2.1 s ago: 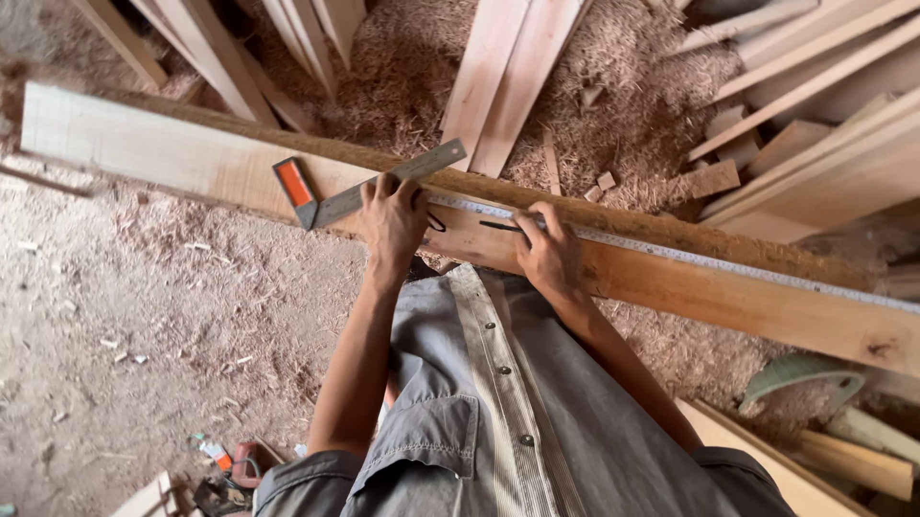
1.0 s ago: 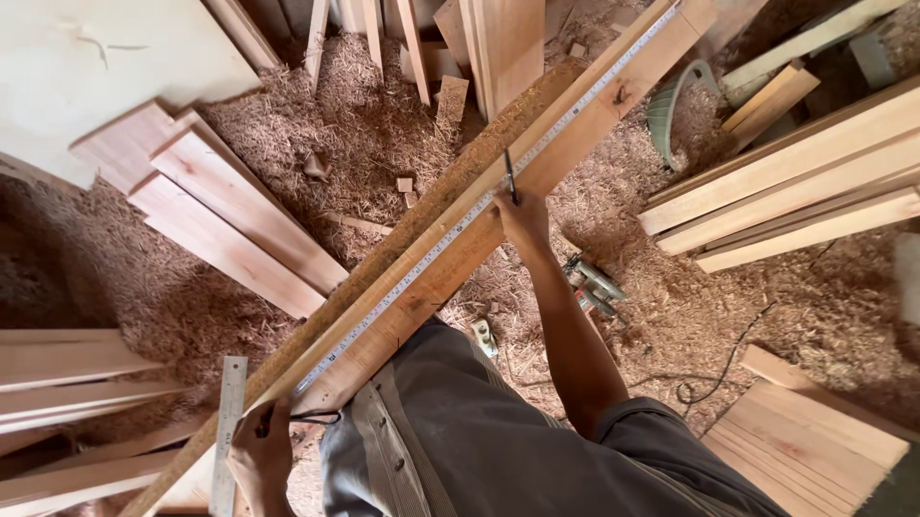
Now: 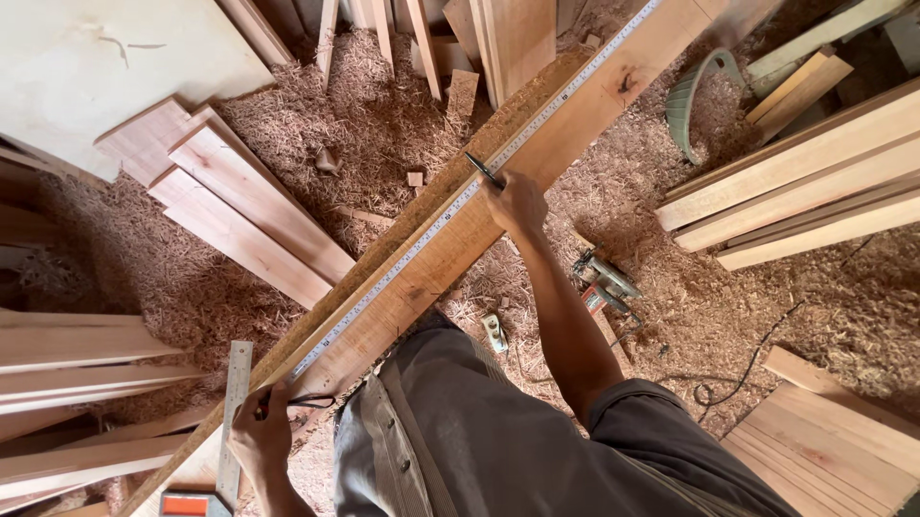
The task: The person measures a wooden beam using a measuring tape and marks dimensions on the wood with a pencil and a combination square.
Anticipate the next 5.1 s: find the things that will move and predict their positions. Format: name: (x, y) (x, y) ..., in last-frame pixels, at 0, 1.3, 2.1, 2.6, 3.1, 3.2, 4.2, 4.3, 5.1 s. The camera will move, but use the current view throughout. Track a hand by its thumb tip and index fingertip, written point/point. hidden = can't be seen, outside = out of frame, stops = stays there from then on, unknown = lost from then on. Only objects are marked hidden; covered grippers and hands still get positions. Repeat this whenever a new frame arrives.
red and black tape measure: (266, 405) (285, 391) (281, 387) (286, 386) (284, 389) (285, 389) (286, 389) (286, 387) (313, 425)
black pen: (484, 171) (500, 167) (502, 174) (496, 181) (496, 189) (498, 188) (492, 190) (492, 189) (426, 260)
left hand: (276, 387)/(271, 389) (283, 383)/(268, 396) (288, 379)/(265, 389) (287, 381)/(263, 378) (290, 379)/(268, 384) (292, 379)/(270, 386) (294, 378)/(272, 387) (294, 377)/(272, 385) (318, 416)/(317, 416)
right hand: (481, 176)/(493, 192) (494, 174)/(511, 191) (498, 181)/(516, 186) (499, 189)/(510, 183) (498, 185)/(509, 190) (499, 183)/(510, 189) (494, 180)/(503, 190) (493, 178)/(502, 189) (414, 282)/(402, 292)

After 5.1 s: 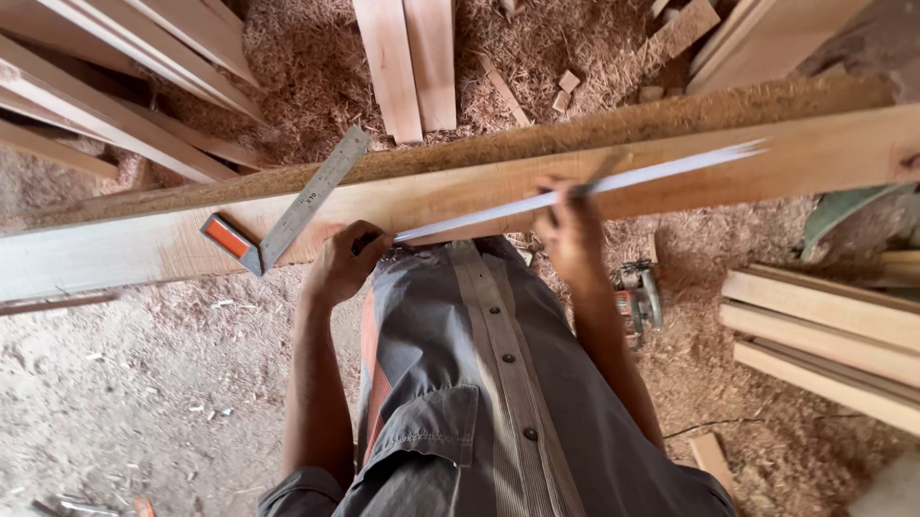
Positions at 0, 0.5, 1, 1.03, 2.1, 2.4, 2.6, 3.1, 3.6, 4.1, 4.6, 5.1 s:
red and black tape measure: (365, 241) (145, 254) (165, 264) stops
steel try square with orange handle: (292, 223) (292, 223) (289, 226) (289, 226) (490, 192) (479, 211) (487, 212) (491, 208) (493, 208) (494, 192) (493, 190) (474, 202)
black pen: (592, 180) (503, 274) (513, 325) (508, 326) (548, 323) (551, 320) (572, 317) (575, 322) (581, 314) (523, 216) (523, 221) (578, 228)
left hand: (387, 241)/(380, 239) (160, 224)/(117, 228) (252, 271)/(254, 233) (255, 270)/(255, 235) (477, 156)/(463, 126) (470, 171)/(452, 141) (470, 174)/(457, 140) (471, 171)/(461, 135) (474, 170)/(468, 136) (474, 164)/(473, 134) (476, 166)/(472, 132) (452, 175)/(437, 157)
right hand: (567, 191)/(541, 190) (490, 289)/(490, 288) (507, 336)/(506, 335) (503, 338)/(501, 337) (540, 327)/(541, 326) (545, 325)/(541, 328) (561, 315)/(548, 317) (564, 306)/(557, 305) (570, 295)/(566, 287) (513, 201)/(520, 189) (511, 200)/(512, 192) (555, 212)/(546, 209)

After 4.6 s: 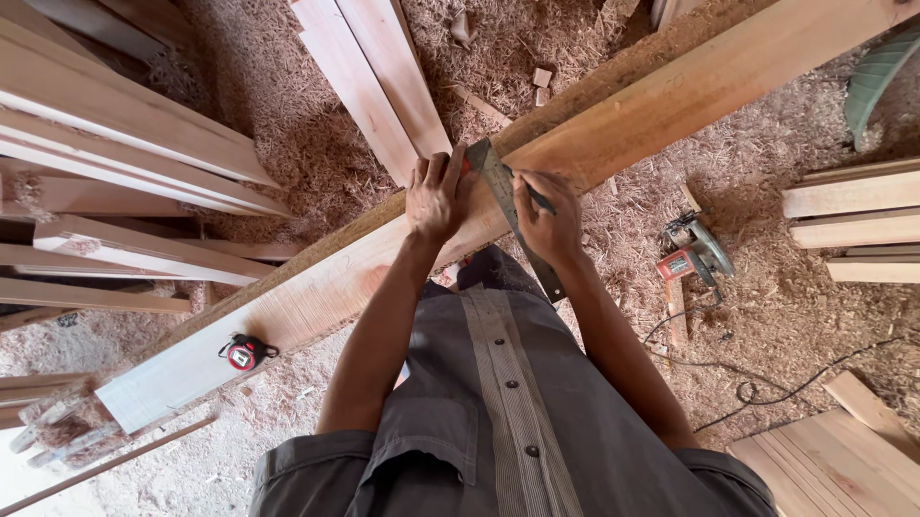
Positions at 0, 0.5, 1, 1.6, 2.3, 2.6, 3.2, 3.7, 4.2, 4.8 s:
steel try square with orange handle: (499, 182) (485, 198) (391, 284) (410, 248) (416, 231) (417, 235) (420, 239) (420, 241) (415, 231) (414, 226)
black pen: (535, 195) (588, 180) (473, 280) (521, 196) (511, 194) (515, 195) (510, 197) (515, 200) (512, 191) (516, 193)
left hand: (475, 166)/(461, 139) (457, 182)/(438, 172) (325, 268)/(324, 243) (367, 248)/(350, 239) (380, 239)/(354, 242) (367, 234)/(348, 242) (369, 241)/(342, 248) (368, 240)/(345, 246) (375, 235)/(349, 233) (380, 232)/(347, 225)
right hand: (516, 181)/(516, 174) (560, 174)/(552, 176) (481, 266)/(474, 250) (517, 190)/(512, 174) (504, 180)/(504, 172) (505, 181)/(504, 174) (506, 184)/(500, 173) (510, 187)/(507, 176) (505, 173)/(504, 168) (506, 177)/(510, 174)

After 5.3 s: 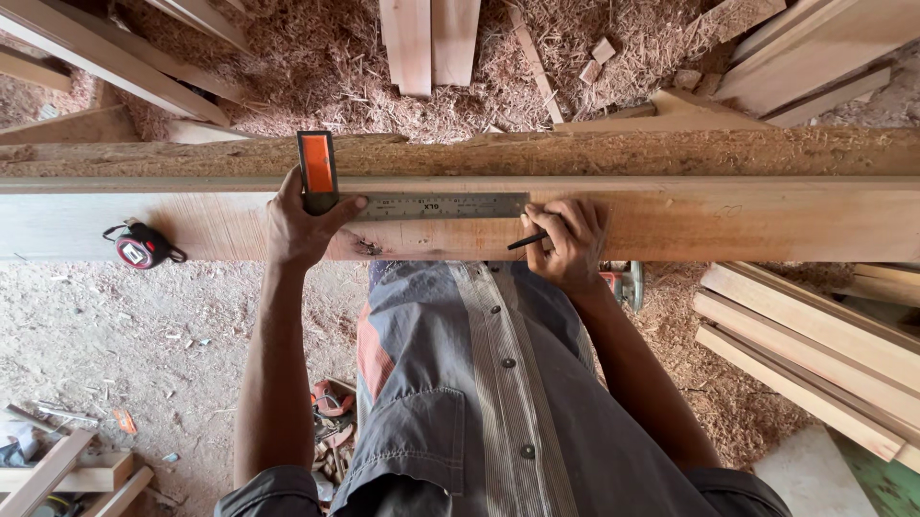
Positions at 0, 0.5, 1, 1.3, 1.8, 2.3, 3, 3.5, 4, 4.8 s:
steel try square with orange handle: (402, 207) (402, 205) (396, 204) (385, 204) (383, 203) (384, 202) (378, 204) (340, 196) (391, 238) (389, 243)
black pen: (528, 240) (524, 234) (491, 187) (454, 190) (451, 183) (453, 185) (443, 223) (438, 281) (467, 331) (410, 257)
left hand: (365, 204)/(325, 181) (363, 198)/(325, 192) (362, 199)/(324, 194) (364, 198)/(324, 190) (365, 196)/(326, 190) (366, 196)/(327, 189) (343, 198)/(332, 194) (294, 165)/(277, 139) (384, 189)/(370, 157) (387, 195)/(371, 156)
right hand: (527, 217)/(532, 216) (525, 217)/(530, 212) (456, 185)/(453, 184) (415, 190)/(413, 190) (415, 189)/(414, 185) (415, 190)/(412, 184) (421, 208)/(417, 194) (407, 262)/(402, 254) (460, 312)/(457, 294) (398, 240)/(401, 225)

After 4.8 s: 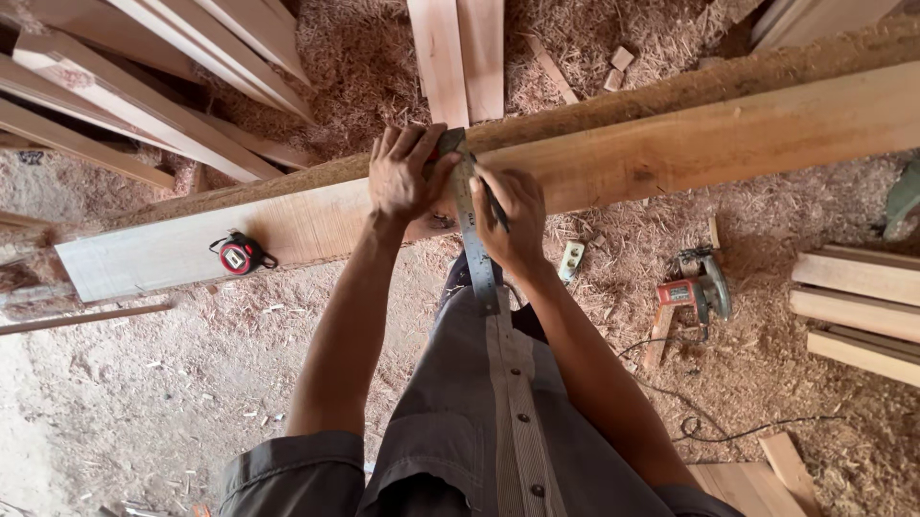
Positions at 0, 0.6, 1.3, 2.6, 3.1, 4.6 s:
steel try square with orange handle: (467, 205) (468, 206) (460, 207) (456, 212) (456, 212) (575, 181)
black pen: (492, 201) (501, 204) (623, 285) (505, 197) (628, 183) (684, 238)
left hand: (461, 152)/(441, 124) (461, 152)/(441, 127) (444, 149)/(430, 134) (441, 141)/(425, 135) (439, 143)/(426, 140) (563, 136)/(544, 102)
right hand: (479, 184)/(479, 170) (482, 181)/(482, 174) (610, 264)/(613, 248) (485, 178)/(481, 170) (600, 153)/(598, 147) (661, 208)/(662, 200)

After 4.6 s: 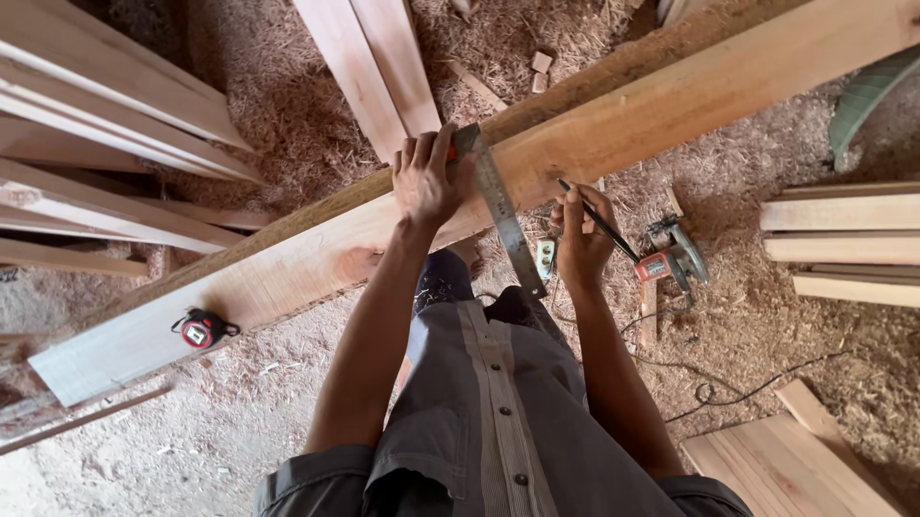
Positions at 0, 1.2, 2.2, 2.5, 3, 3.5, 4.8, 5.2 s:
red and black tape measure: (201, 330) (201, 330) (201, 330) (201, 330) (201, 330) (201, 330) (320, 297) (380, 264)
steel try square with orange handle: (493, 190) (497, 186) (484, 189) (359, 176) (302, 256) (288, 222) stops
black pen: (599, 221) (548, 192) (609, 289) (637, 277) (504, 254) (438, 240) hidden hidden
left hand: (470, 152)/(446, 125) (473, 152)/(457, 126) (457, 154)/(433, 128) (336, 216)/(324, 217) (307, 252)/(295, 254) (347, 275)/(317, 252) (349, 292)/(338, 274) (405, 241)/(396, 242)
right hand: (572, 198)/(572, 191) (528, 175)/(529, 163) (600, 258)/(600, 239) (623, 261)/(607, 262) (508, 259)/(508, 252) (443, 245)/(446, 237) (756, 38)/(758, 52) (648, 114)/(640, 130)

